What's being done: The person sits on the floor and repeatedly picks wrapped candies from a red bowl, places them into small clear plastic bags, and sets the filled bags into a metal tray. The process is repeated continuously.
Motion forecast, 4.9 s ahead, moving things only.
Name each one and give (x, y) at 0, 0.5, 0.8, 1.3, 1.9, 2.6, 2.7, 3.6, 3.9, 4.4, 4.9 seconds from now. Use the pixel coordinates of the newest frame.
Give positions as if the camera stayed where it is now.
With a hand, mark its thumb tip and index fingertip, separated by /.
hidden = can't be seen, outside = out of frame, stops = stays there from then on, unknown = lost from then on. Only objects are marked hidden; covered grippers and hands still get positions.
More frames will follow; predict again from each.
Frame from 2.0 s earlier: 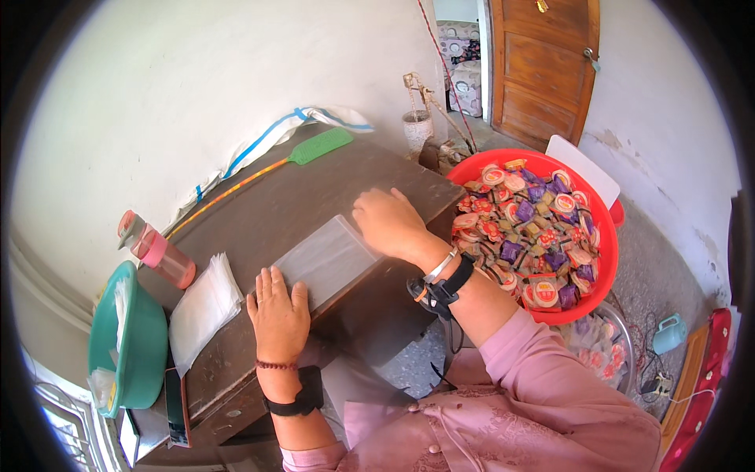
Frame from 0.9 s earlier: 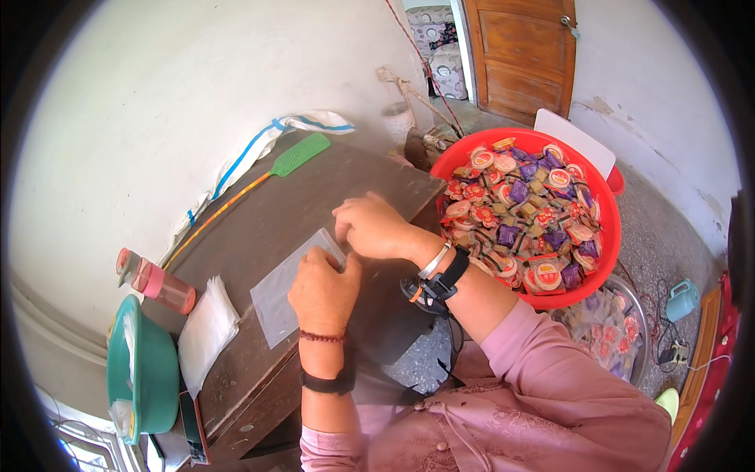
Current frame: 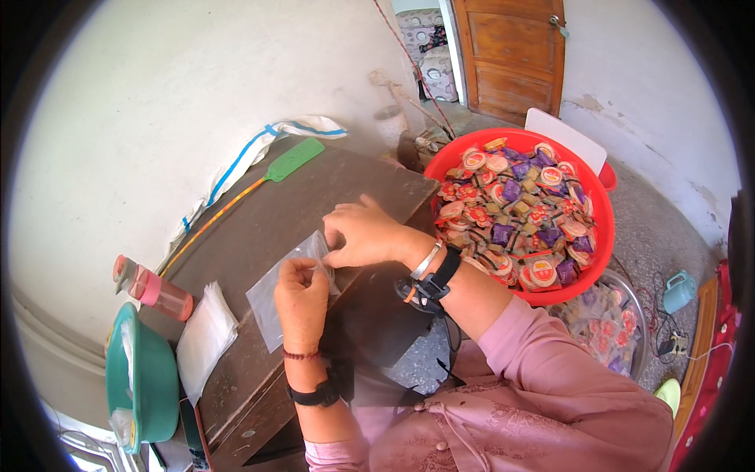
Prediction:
clear plastic bag: (290, 288) (293, 288) (288, 286) (295, 271) (291, 272) (293, 282) (291, 286) (296, 286) (294, 286) (290, 286) (285, 290)
red-edged snack packet with round label: (540, 271) (540, 271) (540, 271) (540, 271) (540, 271) (538, 274) (536, 274) (360, 220) (356, 243) (351, 256) (343, 257)
left hand: (319, 270)/(314, 263) (311, 274)/(303, 250) (308, 267)/(298, 255) (290, 265)/(293, 260) (288, 265)/(290, 257) (311, 265)/(312, 260) (313, 267)/(313, 262) (322, 261)/(320, 259) (321, 261)/(320, 259) (331, 263)/(329, 255) (327, 265)/(324, 253)
right hand: (332, 261)/(341, 247) (337, 254)/(334, 235) (327, 262)/(325, 240) (353, 255)/(353, 242) (559, 255)/(560, 251) (540, 287)/(540, 250) (540, 287)/(539, 250) (379, 221)/(373, 206) (367, 245)/(368, 227) (361, 256)/(364, 249) (358, 255)/(357, 252)

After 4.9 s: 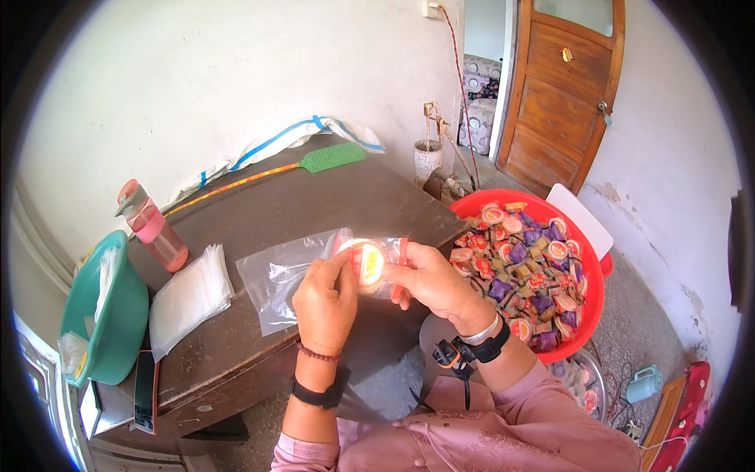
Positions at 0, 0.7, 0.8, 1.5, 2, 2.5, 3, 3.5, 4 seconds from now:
clear plastic bag: (297, 277) (305, 274) (309, 267) (325, 249) (322, 251) (325, 250) (320, 251) (318, 250) (333, 253)
red-edged snack packet with round label: (367, 264) (357, 273) (350, 267) (342, 254) (327, 253) (318, 252) (303, 249) (302, 251) (310, 253)
left hand: (346, 266)/(348, 255) (344, 264)/(347, 250) (354, 270)/(357, 255) (346, 278)/(350, 268) (349, 277)/(350, 269) (347, 278)/(348, 268) (346, 279)/(348, 270) (347, 280)/(343, 265) (353, 282)/(341, 266)
right hand: (380, 266)/(376, 264) (371, 277)/(364, 270) (367, 277)/(361, 268) (369, 274)/(359, 261) (365, 263)/(344, 265) (372, 251)/(345, 262) (361, 239)/(333, 248) (363, 245)/(344, 244) (428, 253)/(412, 257)

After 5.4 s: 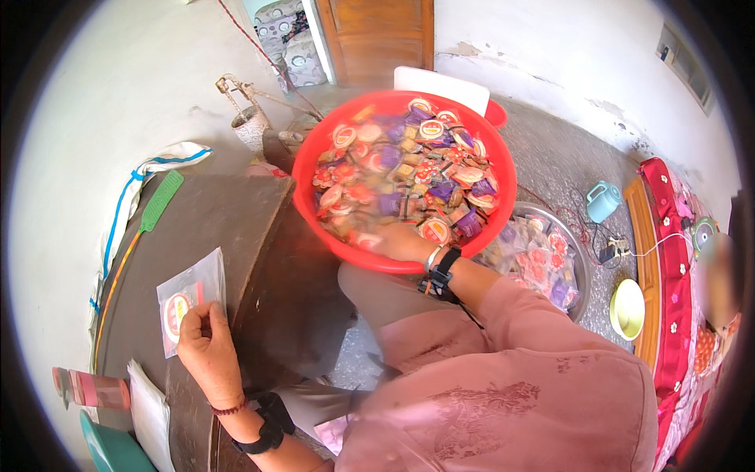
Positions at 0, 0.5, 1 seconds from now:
red-edged snack packet with round label: (368, 238) (362, 217) (274, 243)
right hand: (371, 248)/(378, 240) (375, 215)/(378, 216) (290, 230)/(284, 226)

